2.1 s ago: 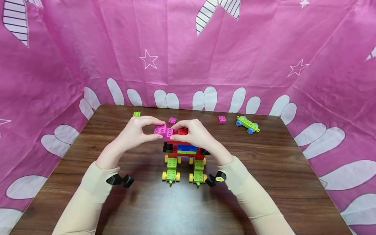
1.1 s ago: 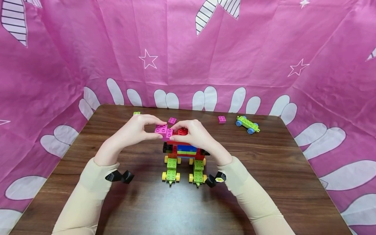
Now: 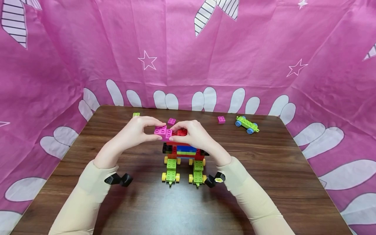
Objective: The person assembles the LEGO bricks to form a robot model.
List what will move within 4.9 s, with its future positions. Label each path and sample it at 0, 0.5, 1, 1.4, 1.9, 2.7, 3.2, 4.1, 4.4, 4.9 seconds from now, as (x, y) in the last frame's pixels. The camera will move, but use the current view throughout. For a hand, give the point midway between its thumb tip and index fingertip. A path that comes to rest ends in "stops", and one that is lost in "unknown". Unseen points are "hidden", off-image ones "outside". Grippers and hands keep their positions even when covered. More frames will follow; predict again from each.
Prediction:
left hand: (165, 132) (165, 132) (165, 132) (168, 130) (182, 129) (203, 130) (202, 132) stops
right hand: (173, 136) (173, 136) (173, 135) (177, 128) (196, 119) (223, 115) (226, 116) (225, 119) stops

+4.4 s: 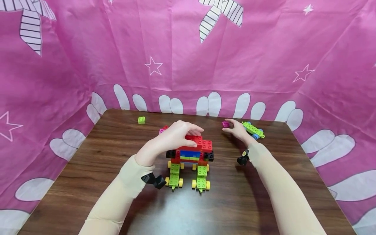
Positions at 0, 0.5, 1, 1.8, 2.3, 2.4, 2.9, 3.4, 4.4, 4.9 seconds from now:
pink square brick: (226, 125) (226, 125) (225, 126) (224, 127) (223, 128) (222, 129) (220, 130) (218, 133) (215, 141) (214, 141)
right hand: (229, 124) (229, 124) (229, 125) (228, 127) (226, 128) (225, 129) (223, 130) (221, 133) (218, 142) (215, 143)

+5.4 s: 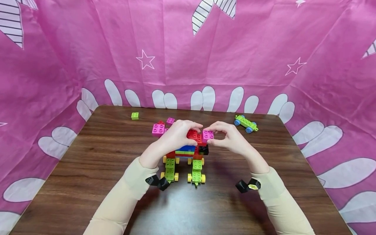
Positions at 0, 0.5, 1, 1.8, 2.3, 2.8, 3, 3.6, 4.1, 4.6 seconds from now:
left hand: (205, 136) (204, 136) (204, 136) (204, 136) (205, 136) (202, 132) (193, 128) (170, 125) (169, 131) (168, 135)

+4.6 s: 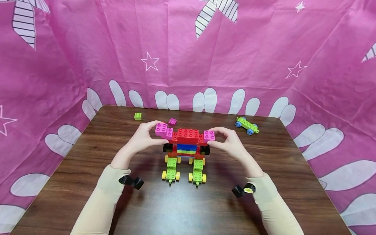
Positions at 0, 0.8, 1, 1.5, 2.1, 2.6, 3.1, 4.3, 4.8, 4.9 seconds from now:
multicolored brick robot model: (186, 155) (186, 154) (186, 154) (192, 152) (200, 149) (203, 148) stops
pink square brick: (161, 129) (161, 129) (162, 129) (169, 127) (179, 124) stops
pink square brick: (209, 136) (209, 136) (210, 136) (216, 134) (225, 132) stops
left hand: (170, 134) (166, 132) (167, 132) (173, 130) (184, 127) (186, 126) (179, 127) (175, 122) stops
right hand: (212, 138) (212, 138) (213, 138) (219, 137) (228, 134) stops

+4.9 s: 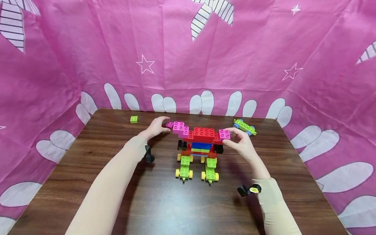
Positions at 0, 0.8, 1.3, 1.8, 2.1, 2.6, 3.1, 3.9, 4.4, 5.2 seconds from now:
pink square brick: (170, 125) (170, 125) (170, 122) (169, 116) (171, 112) (179, 103) (196, 103) (222, 122) (229, 127) (231, 129)
left hand: (173, 124) (174, 125) (174, 123) (172, 116) (175, 112) (184, 103) (201, 102) (228, 122) (235, 130) (236, 130)
right hand: (227, 137) (228, 137) (227, 137) (228, 137) (227, 136) (228, 135) (235, 129) (236, 126) (236, 128) (237, 129)

